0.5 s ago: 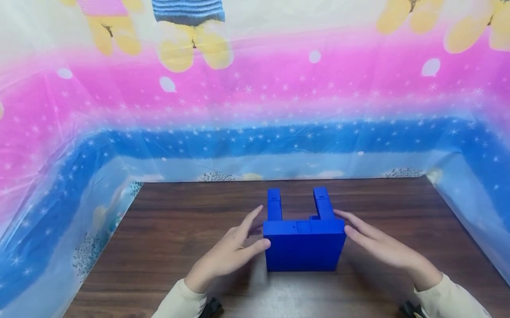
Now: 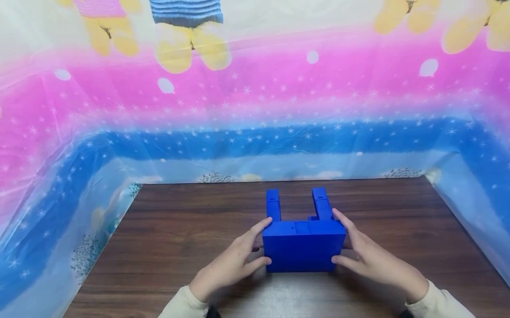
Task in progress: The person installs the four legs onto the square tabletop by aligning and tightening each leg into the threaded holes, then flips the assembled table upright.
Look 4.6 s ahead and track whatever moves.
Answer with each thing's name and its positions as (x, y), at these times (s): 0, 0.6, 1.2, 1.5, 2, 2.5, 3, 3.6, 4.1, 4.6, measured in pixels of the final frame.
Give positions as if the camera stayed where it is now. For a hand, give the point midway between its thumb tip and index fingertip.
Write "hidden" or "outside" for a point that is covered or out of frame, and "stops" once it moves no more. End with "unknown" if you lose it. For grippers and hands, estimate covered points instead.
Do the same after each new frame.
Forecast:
left hand: (265, 233) (261, 228) (261, 211) (261, 205) (264, 206) (265, 208) (271, 220) (270, 219) unknown
right hand: (324, 230) (328, 226) (331, 211) (327, 204) (319, 200) (318, 200) (313, 219) stops

